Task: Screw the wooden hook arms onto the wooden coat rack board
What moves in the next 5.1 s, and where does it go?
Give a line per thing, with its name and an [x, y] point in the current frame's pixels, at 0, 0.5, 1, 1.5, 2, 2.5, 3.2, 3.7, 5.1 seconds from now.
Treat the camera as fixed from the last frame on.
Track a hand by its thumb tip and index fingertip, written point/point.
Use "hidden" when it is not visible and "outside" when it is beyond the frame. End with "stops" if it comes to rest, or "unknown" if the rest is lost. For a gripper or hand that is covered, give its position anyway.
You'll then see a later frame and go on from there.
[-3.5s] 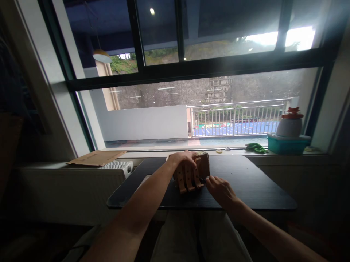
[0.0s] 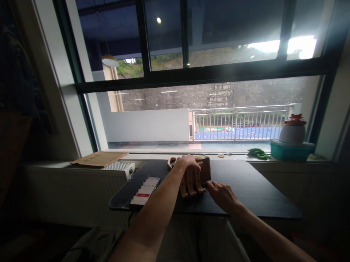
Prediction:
right hand: [212, 187]/[209, 188] [213, 189]/[205, 185] [207, 187]/[206, 191] [213, 187]/[207, 188] [209, 187]/[206, 186] [207, 182]/[205, 184] [210, 188]/[206, 188] [214, 188]/[206, 183] [208, 187]/[203, 181]

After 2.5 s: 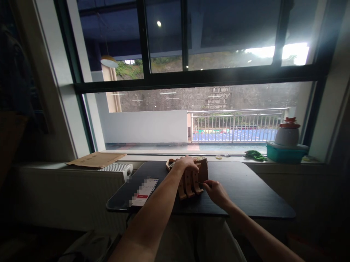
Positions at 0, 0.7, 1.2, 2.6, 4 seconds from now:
right hand: [204, 184]/[203, 185] [208, 189]/[204, 189] [212, 189]/[204, 184] [206, 189]/[201, 183] [206, 187]/[205, 186]

